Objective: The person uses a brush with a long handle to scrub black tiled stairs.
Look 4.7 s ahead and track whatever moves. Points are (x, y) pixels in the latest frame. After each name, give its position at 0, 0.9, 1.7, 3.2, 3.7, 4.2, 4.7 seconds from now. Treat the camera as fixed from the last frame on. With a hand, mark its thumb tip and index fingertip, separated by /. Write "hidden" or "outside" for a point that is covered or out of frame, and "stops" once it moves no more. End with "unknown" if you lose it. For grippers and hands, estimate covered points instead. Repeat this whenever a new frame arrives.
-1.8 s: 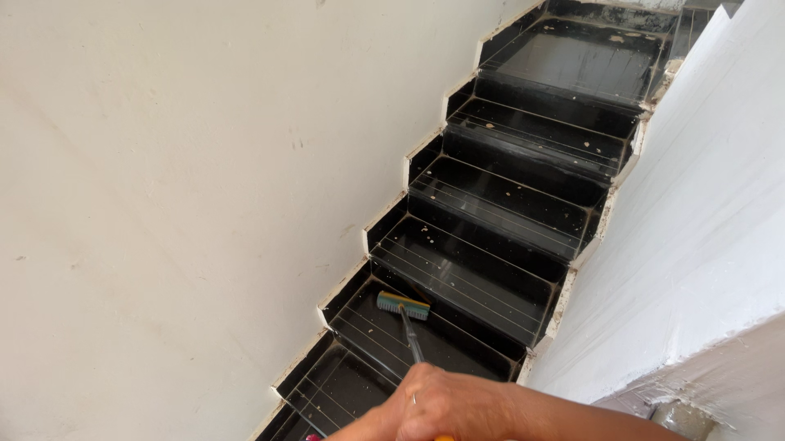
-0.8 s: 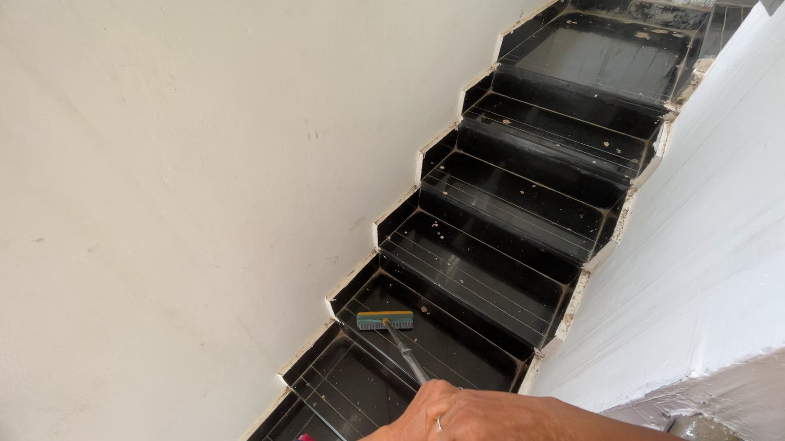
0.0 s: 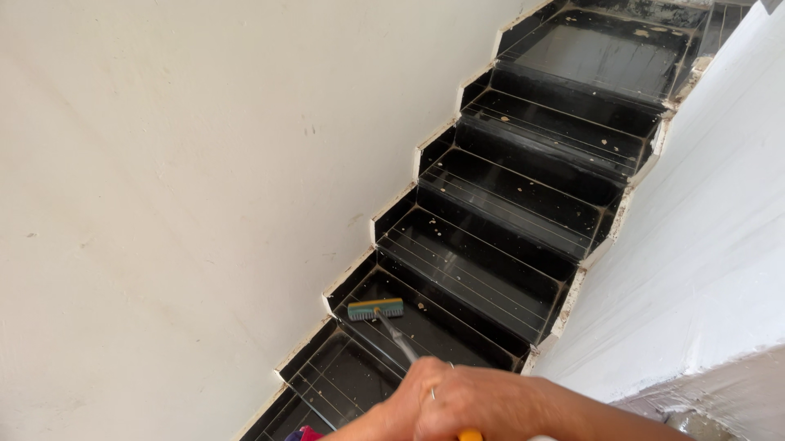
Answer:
long-handled scrub brush: (395, 336) (399, 321) (404, 319) (401, 315) (399, 329) (396, 346) (397, 316)
left hand: (462, 404)/(447, 402) (451, 398)/(432, 386) (454, 398)/(442, 386) (449, 399)/(435, 385) (458, 412)/(443, 399) (463, 415)/(452, 415) (459, 406)/(440, 392)
right hand: outside (416, 440)/(418, 432) (409, 420)/(420, 417) (414, 426)/(419, 422) (432, 440)/(435, 439) outside outside/(425, 436)

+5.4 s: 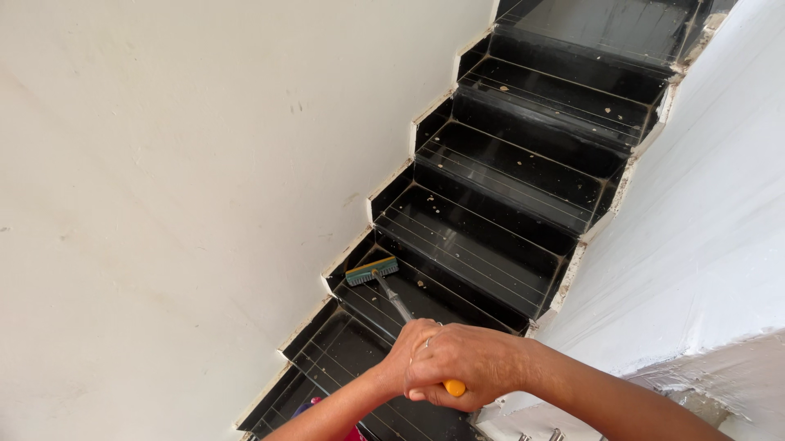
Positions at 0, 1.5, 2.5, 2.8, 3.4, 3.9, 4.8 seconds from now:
long-handled scrub brush: (392, 298) (397, 314) (397, 309) (396, 301) stops
left hand: (458, 368)/(434, 357) (455, 395)/(434, 384) (454, 396)/(437, 380) (449, 380)/(427, 368) (450, 371)/(430, 358) (453, 386)/(435, 377) (446, 379)/(426, 366)
right hand: (417, 405)/(426, 400) (432, 438)/(431, 430) (432, 431)/(432, 427) (426, 423)/(420, 414) (411, 407)/(413, 404) (429, 423)/(424, 422) (412, 416)/(411, 411)

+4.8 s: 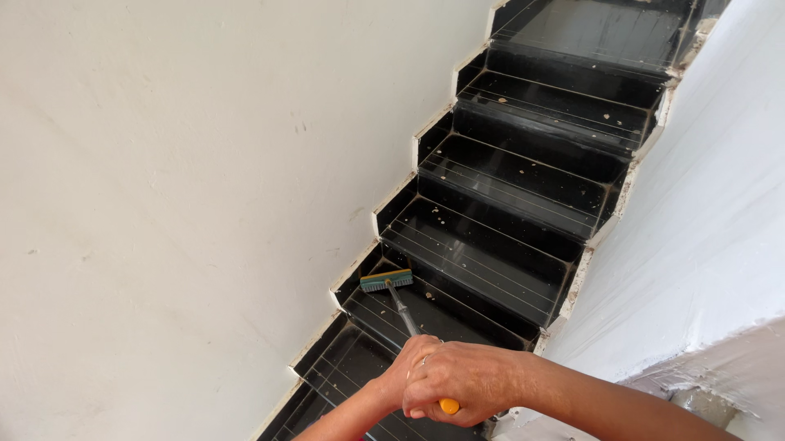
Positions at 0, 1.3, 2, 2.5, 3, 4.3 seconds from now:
long-handled scrub brush: (402, 310) (396, 305) (398, 310) (406, 341) (405, 322) (402, 307)
left hand: (453, 389)/(433, 377) (459, 393)/(443, 379) (460, 398)/(440, 385) (454, 408)/(461, 395) (456, 406)/(452, 385) (457, 399)/(449, 380)
right hand: (418, 427)/(418, 423) (423, 426)/(421, 423) (437, 436)/(424, 434) outside outside/(428, 437) (434, 436)/(422, 432)

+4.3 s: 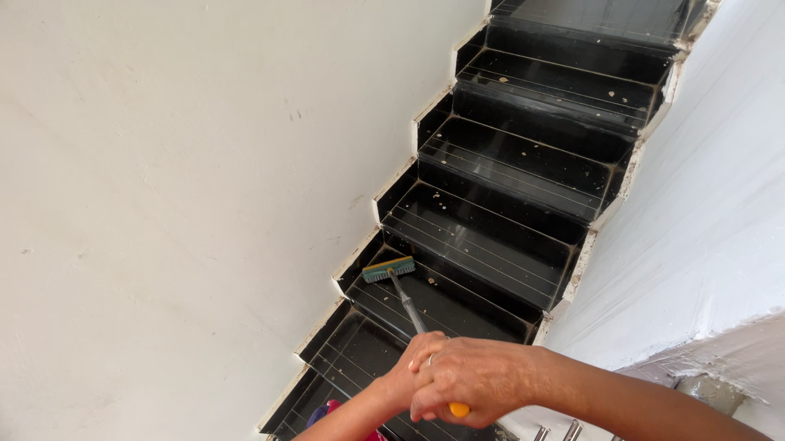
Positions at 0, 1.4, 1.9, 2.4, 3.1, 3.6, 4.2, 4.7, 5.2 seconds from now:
long-handled scrub brush: (405, 299) (406, 303) (409, 320) (419, 324) (443, 328) (448, 329) (468, 337) (461, 321) (477, 356)
left hand: (463, 389)/(455, 370) (456, 387)/(458, 356) (466, 407)/(466, 389) (461, 408)/(462, 369) (475, 403)/(448, 406) (486, 422)/(463, 421) outside outside outside
right hand: (441, 427)/(428, 423) (435, 418)/(428, 415) outside/(437, 439) outside/(408, 416) (437, 411)/(419, 380) (439, 403)/(441, 383) (433, 416)/(450, 399) (439, 389)/(453, 377) (432, 440)/(447, 424)

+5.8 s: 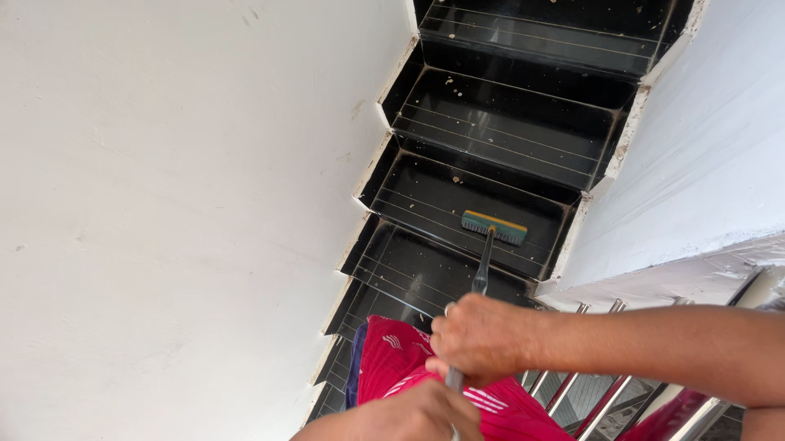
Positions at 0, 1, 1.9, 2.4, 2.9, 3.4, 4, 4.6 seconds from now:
long-handled scrub brush: (481, 279) (471, 257) (430, 261) (419, 246) (429, 239) (570, 252) (588, 186) (647, 186)
left hand: outside (490, 435)/(466, 424) (514, 439)/(514, 421) (527, 405)/(507, 391) (518, 390)/(486, 380) (523, 413)/(468, 394) (529, 294)/(499, 295) (580, 264)/(540, 253)
right hand: (437, 373)/(469, 350) (470, 350)/(465, 332) (445, 345)/(462, 322) (445, 328)/(456, 296) (445, 305)/(454, 280) (475, 324)/(492, 304) (505, 261)/(529, 245) (517, 222)/(528, 214)

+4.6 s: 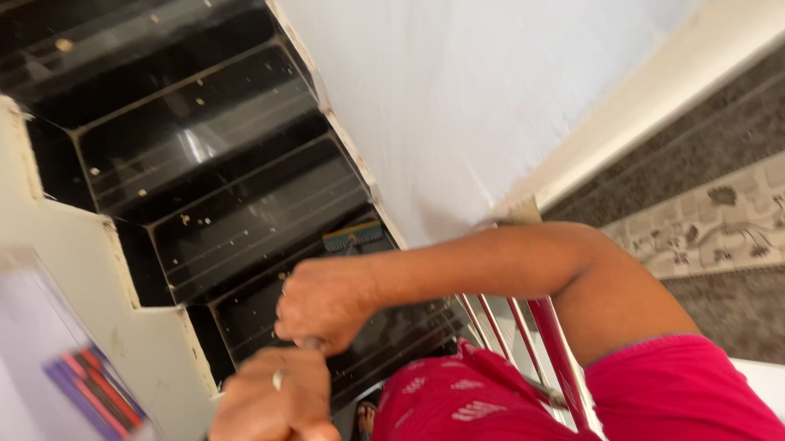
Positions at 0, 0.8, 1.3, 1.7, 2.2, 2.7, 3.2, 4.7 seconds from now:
long-handled scrub brush: (351, 249) (373, 308) (340, 323) (316, 340) (292, 380) (252, 418) (230, 412) outside
left hand: (342, 408)/(315, 418) outside/(377, 440) (438, 438)/outside outside outside outside (375, 420)/(367, 439) (413, 414)/(395, 391)
right hand: (307, 349)/(310, 330) (335, 359)/(340, 342) (329, 350)/(339, 342) (336, 367)/(344, 361) (329, 392)/(337, 381) (307, 417)/(311, 399) (298, 413)/(293, 395) (357, 390)/(321, 397)

